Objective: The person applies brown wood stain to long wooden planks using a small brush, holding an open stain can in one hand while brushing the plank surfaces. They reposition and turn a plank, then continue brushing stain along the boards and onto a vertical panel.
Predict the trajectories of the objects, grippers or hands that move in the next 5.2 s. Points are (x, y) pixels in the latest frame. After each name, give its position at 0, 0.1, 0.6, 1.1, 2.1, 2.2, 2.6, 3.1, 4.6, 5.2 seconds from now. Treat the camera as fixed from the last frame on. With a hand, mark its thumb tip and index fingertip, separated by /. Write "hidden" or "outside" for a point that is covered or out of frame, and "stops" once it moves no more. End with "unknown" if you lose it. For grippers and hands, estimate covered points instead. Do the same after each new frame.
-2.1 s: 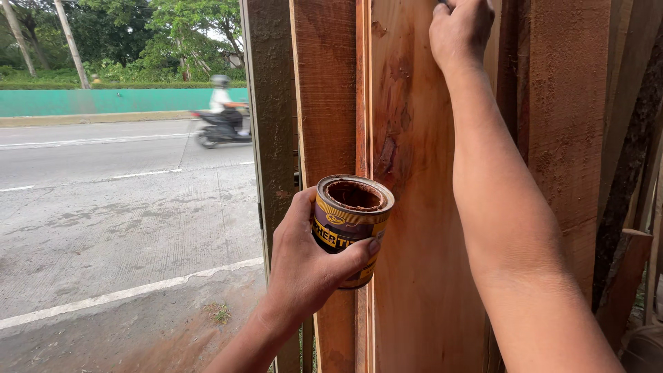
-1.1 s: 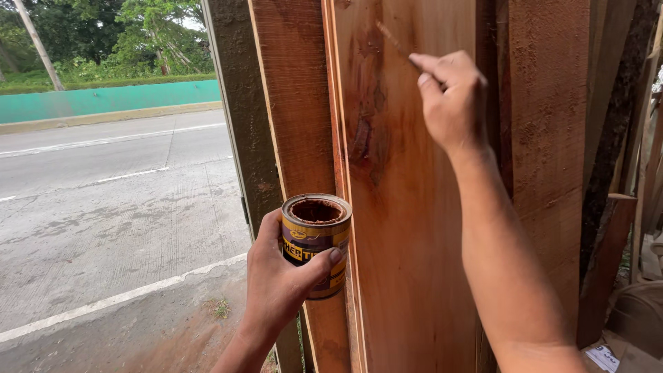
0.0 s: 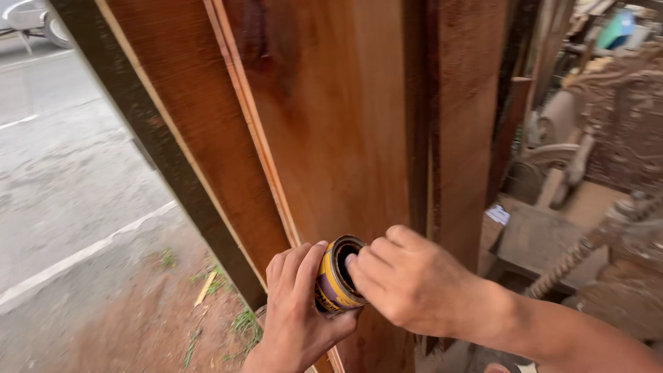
open yellow and brown stain can: (340, 276) (352, 278) (328, 260) (308, 252) (283, 244) (280, 245) (278, 249) (277, 259) outside outside
small dark-handled blade-like brush: (366, 248) (372, 278) (412, 166) (369, 61) outside outside outside outside outside hidden
left hand: (350, 300)/(321, 242) (360, 306)/(334, 246) (350, 292)/(299, 234) (333, 282)/(279, 225) (309, 273)/(255, 219) (306, 274)/(251, 220) (305, 279)/(252, 225) (303, 287)/(254, 237) outside outside
right hand: (368, 283)/(355, 255) (390, 280)/(384, 263) (436, 178)/(433, 170) (390, 90)/(385, 83) outside outside outside (367, 35)/(354, 11) outside unknown

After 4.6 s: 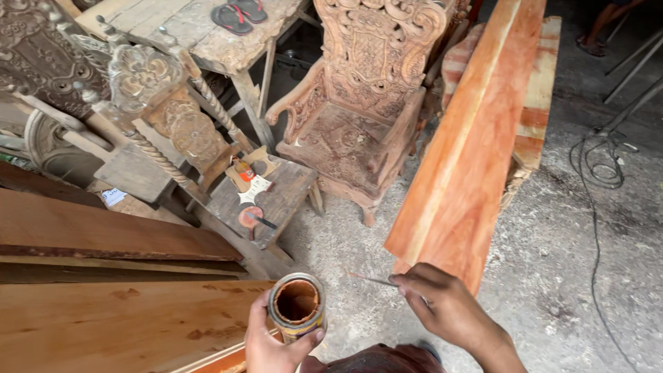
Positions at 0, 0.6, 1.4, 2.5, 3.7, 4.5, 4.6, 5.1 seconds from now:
open yellow and brown stain can: (297, 307) (499, 307) (601, 227) (631, 113) (564, 64) (590, 65) (592, 68) (600, 66)
small dark-handled blade-like brush: (385, 283) (579, 315) (656, 247) (659, 112) (557, 54) (597, 47) (601, 50) (612, 47)
long narrow wooden plank with a pale edge: (464, 119) (464, 119) (464, 119) (464, 119) (464, 119) (467, 72) (469, 71) (478, 81)
left hand: (316, 330)/(279, 291) (521, 337)/(480, 286) (620, 253)/(581, 211) (654, 123)/(611, 107) (568, 71)/(551, 53) (492, 72)/(457, 60) (492, 73)/(457, 62) (498, 84)/(472, 74)
right hand: (403, 292)/(394, 280) (605, 331)/(593, 313) outside outside/(659, 111) (570, 77)/(563, 54) (595, 64)/(595, 58) (599, 65)/(602, 59) (607, 62)/(613, 58)

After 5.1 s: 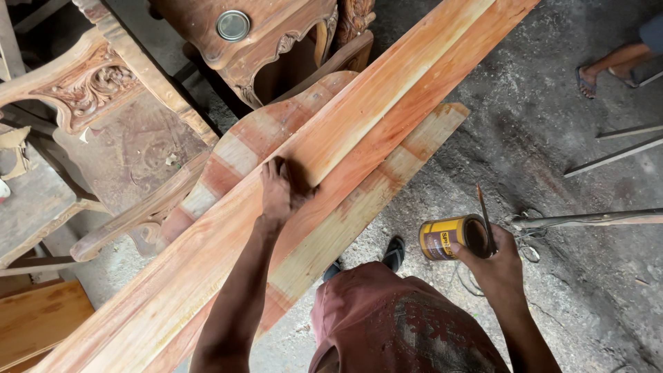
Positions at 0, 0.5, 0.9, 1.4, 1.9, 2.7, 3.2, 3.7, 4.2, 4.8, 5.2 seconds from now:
open yellow and brown stain can: (453, 238) (426, 207) (343, 200) (310, 218) (325, 216) (304, 210) (332, 132) (343, 122) stops
small dark-handled blade-like brush: (486, 219) (454, 182) (341, 170) (368, 200) (344, 205) (425, 197) (462, 127) (446, 92) (436, 102) (436, 107) (443, 88)
long narrow wooden plank with a pale edge: (306, 166) (321, 206) (319, 224) stops
left hand: (319, 190)/(286, 160) (308, 245)/(275, 209) (355, 245)/(314, 204) (319, 237)/(285, 207) (329, 237)/(305, 199) (323, 222)/(285, 200) (353, 139)/(319, 124) (368, 128)/(329, 118) (369, 128)/(330, 119) (369, 125)/(331, 115) (371, 123)/(329, 115)
right hand: (454, 247)/(484, 230) (429, 214)/(457, 192) (342, 219)/(356, 171) (381, 201)/(369, 194) (361, 207)/(352, 193) (439, 200)/(433, 190) (473, 133)/(470, 123) (463, 100)/(452, 90) (456, 108)/(445, 98) (454, 109)/(442, 102) (461, 93)/(449, 87)

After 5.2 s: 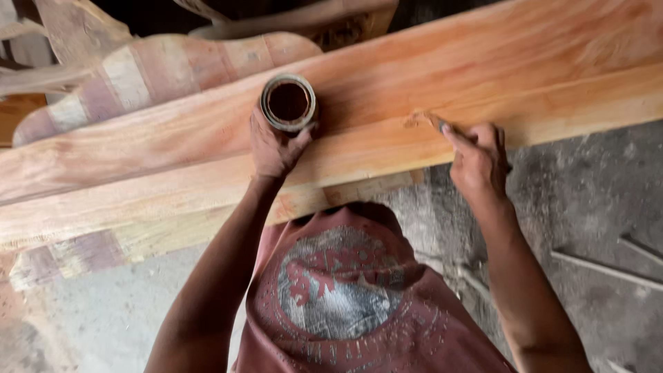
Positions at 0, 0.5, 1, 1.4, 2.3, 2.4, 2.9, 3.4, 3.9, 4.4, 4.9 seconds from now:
open yellow and brown stain can: (288, 104) (288, 101) (287, 101) (288, 99) (286, 93) (281, 107) (269, 156) (282, 174) (290, 184) (295, 178) (298, 174)
small dark-handled blade-like brush: (440, 125) (418, 134) (434, 121) (427, 131) (430, 165) (425, 169) (377, 182) (322, 199) (301, 210) (318, 185) (332, 165)
left hand: (316, 124)/(269, 88) (316, 123)/(272, 88) (316, 122)/(272, 88) (315, 122)/(270, 85) (311, 118)/(269, 72) (304, 127)/(265, 82) (288, 184)/(247, 129) (287, 203)/(260, 148) (291, 209)/(272, 160) (304, 202)/(282, 148) (300, 196)/(283, 143)
right hand: (457, 144)/(446, 129) (427, 160)/(420, 141) (446, 139)/(439, 124) (429, 158)/(426, 138) (435, 179)/(437, 161) (433, 188)/(433, 168) (401, 207)/(389, 185) (345, 211)/(337, 195) (321, 221)/(318, 207) (307, 188)/(306, 175) (348, 173)/(352, 164)

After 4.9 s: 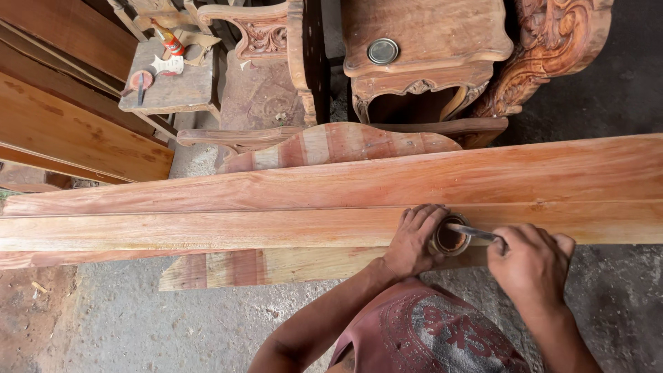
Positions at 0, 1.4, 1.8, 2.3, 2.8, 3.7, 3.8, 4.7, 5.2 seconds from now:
open yellow and brown stain can: (449, 235) (420, 226) (417, 226) (417, 226) (418, 226) (416, 226) (413, 227) (567, 229) (575, 220)
small dark-handled blade-like brush: (477, 233) (522, 271) (513, 269) (517, 270) (503, 269) (500, 271) (514, 273) outside outside
left hand: (442, 256)/(445, 207) (430, 252)/(413, 208) (426, 253)/(408, 209) (426, 254)/(408, 210) (426, 253)/(408, 209) (422, 252)/(405, 209) (420, 253)/(404, 210) (573, 253)/(551, 202) (589, 243)/(560, 193)
right hand: (493, 241)/(497, 234) (526, 291)/(528, 272) (520, 290)/(522, 272) (527, 287)/(531, 273) (515, 289)/(515, 275) (515, 288)/(513, 278) (524, 293)/(524, 282) outside outside

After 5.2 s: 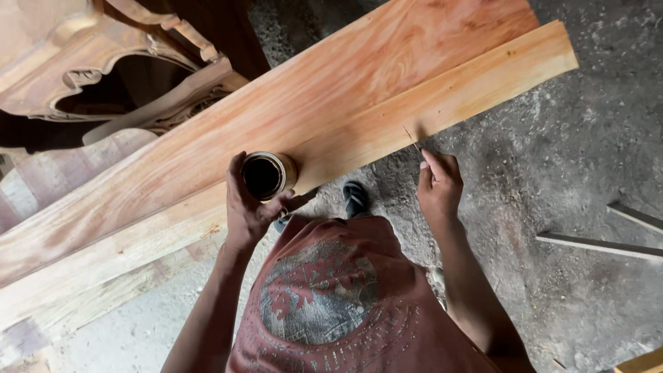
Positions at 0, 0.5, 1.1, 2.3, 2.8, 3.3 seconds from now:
open yellow and brown stain can: (268, 175) (268, 176) (268, 176) (239, 182) stops
small dark-handled blade-like brush: (417, 147) (407, 156) (398, 161) (350, 178) (360, 177) (345, 184)
left hand: (291, 192)/(242, 153) (290, 187)/(243, 156) (291, 190)/(244, 155) (262, 191)/(221, 163) stops
right hand: (427, 164)/(426, 153) (421, 173)/(418, 157) (405, 190)/(404, 170) (365, 200)/(361, 182) stops

